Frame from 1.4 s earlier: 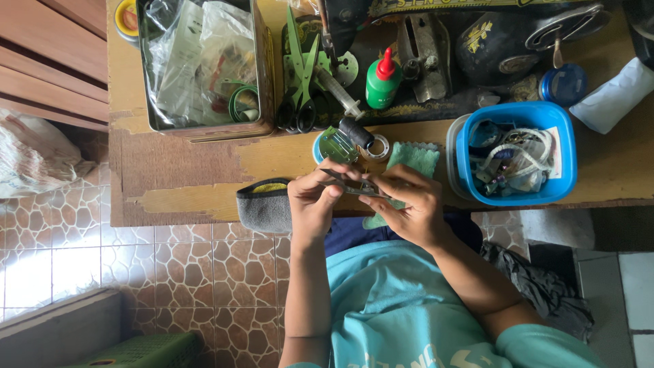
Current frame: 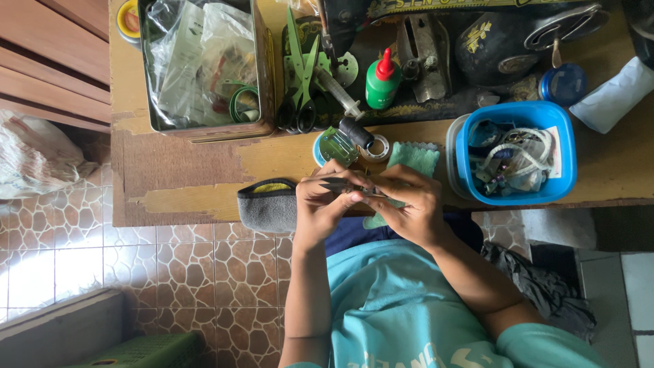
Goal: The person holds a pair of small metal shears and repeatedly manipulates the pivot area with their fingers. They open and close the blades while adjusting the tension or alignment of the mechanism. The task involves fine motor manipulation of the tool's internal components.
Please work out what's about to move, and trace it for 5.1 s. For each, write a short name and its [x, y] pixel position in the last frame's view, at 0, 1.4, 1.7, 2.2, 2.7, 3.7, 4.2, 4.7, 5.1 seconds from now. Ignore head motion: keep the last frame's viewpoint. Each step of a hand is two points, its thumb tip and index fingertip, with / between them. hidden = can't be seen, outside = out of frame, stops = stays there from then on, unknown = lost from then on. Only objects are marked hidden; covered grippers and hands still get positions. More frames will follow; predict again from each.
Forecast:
small metal thread snips: [353, 188] [343, 170] [344, 172] [349, 175] [353, 179] [366, 161] [379, 164] [388, 165] [374, 174]
left hand: [365, 195]/[365, 183] [350, 168]/[354, 169] [360, 185]/[361, 172] [366, 191]/[360, 176] [371, 194]/[361, 180] [368, 182]/[364, 174] [366, 180]/[372, 168] [374, 187]/[376, 175] [367, 190]/[369, 182]
right hand: [364, 196]/[364, 179] [367, 193]/[372, 192] [373, 188]/[373, 189] [365, 202]/[370, 198] [366, 200]/[368, 199] [368, 197]/[374, 199] [374, 193]/[374, 192] [369, 192]/[368, 188] [369, 196]/[369, 193]

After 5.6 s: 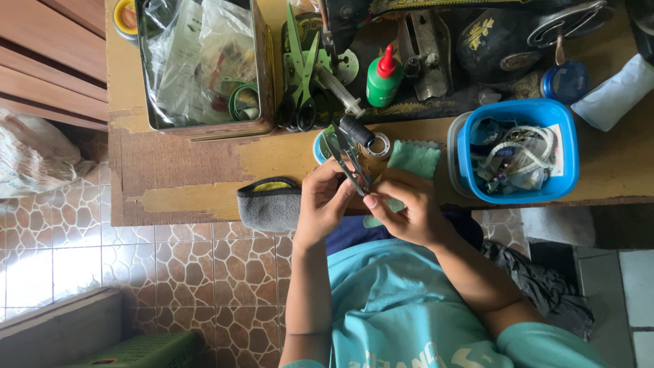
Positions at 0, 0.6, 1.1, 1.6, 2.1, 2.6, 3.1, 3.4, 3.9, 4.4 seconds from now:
small metal thread snips: [348, 163] [354, 159] [349, 162] [352, 164] [356, 156] [357, 155] [365, 155] [370, 158] [368, 176] [367, 183]
left hand: [357, 179]/[360, 171] [363, 181]/[366, 175] [362, 181]/[364, 175] [365, 182]/[366, 172] [362, 181]/[366, 168] [361, 178]/[365, 166] [360, 175]/[368, 161] [360, 175]/[369, 166] [363, 174]/[365, 187] [357, 176]/[362, 161]
right hand: [365, 197]/[374, 196] [368, 193]/[371, 191] [368, 193]/[377, 194] [376, 188]/[380, 181] [375, 189]/[381, 182] [372, 198]/[378, 186] [377, 207]/[376, 191] [376, 208]/[374, 192] [377, 208]/[372, 178] [379, 208]/[374, 179]

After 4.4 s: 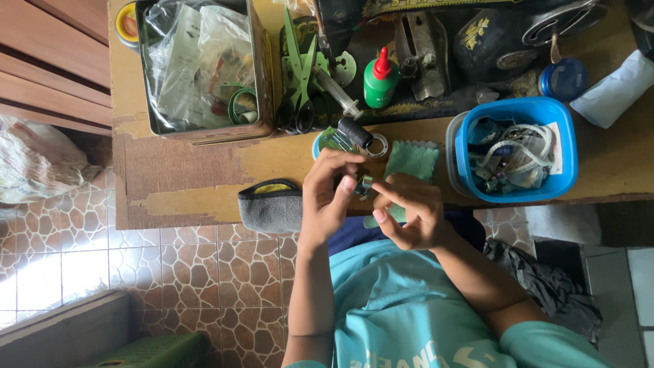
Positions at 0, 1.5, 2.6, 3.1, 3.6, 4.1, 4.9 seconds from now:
small metal thread snips: [365, 184] [369, 184] [375, 173] [378, 170] [373, 178] [367, 182] [399, 178]
left hand: [354, 177]/[359, 161] [374, 194]/[373, 173] [371, 196]/[368, 167] [372, 205]/[374, 174] [339, 219]/[373, 175] [322, 201]/[366, 170] [352, 184]/[362, 169]
right hand: [377, 208]/[371, 180] [380, 208]/[375, 179] [382, 193]/[391, 150] [386, 189]/[396, 143] [385, 187]/[395, 142] [378, 190]/[379, 154] [377, 185]/[376, 174]

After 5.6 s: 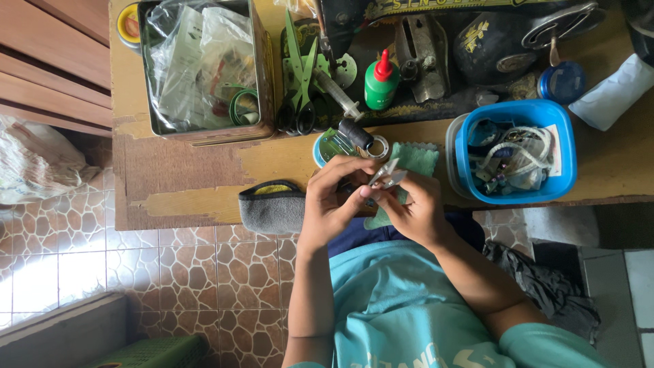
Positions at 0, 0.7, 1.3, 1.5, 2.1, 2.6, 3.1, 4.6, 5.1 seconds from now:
small metal thread snips: [385, 176] [374, 178] [364, 171] [359, 166] [349, 162] [347, 169] [344, 170] [361, 175] [379, 177]
left hand: [373, 188]/[371, 164] [378, 194]/[372, 173] [374, 189]/[372, 165] [369, 183]/[369, 160] [363, 180]/[363, 160] [353, 178]/[359, 165] [347, 179]/[352, 167] [362, 184]/[372, 184] [365, 185]/[369, 184]
right hand: [366, 189]/[373, 181] [364, 189]/[375, 184] [363, 193]/[370, 188] [362, 196]/[367, 183] [361, 198]/[368, 191] [361, 204]/[369, 196] [362, 207]/[370, 199] [373, 220]/[378, 206] [376, 218]/[376, 182]

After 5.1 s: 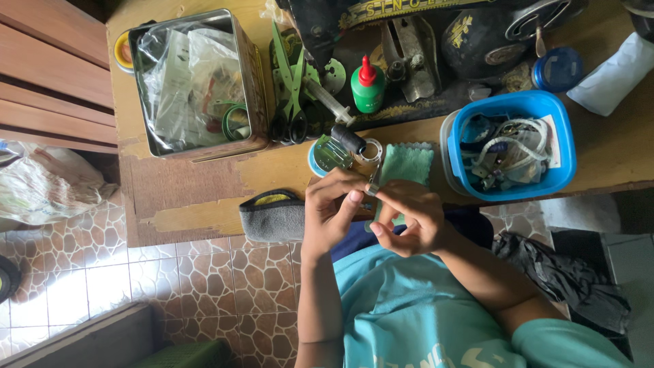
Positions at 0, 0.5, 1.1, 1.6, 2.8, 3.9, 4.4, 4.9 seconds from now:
small metal thread snips: [374, 182] [379, 184] [386, 179] [366, 193] stops
left hand: [361, 191]/[366, 188] [370, 196]/[366, 193] [373, 198]/[366, 184] [377, 203]/[367, 169] [376, 203]/[371, 182] stops
right hand: [373, 223]/[369, 188] [379, 221]/[380, 178] [386, 214]/[396, 163] [381, 219]/[371, 187] [379, 218]/[366, 187] [383, 217]/[371, 191] [386, 215]/[372, 190] [388, 213]/[373, 191]

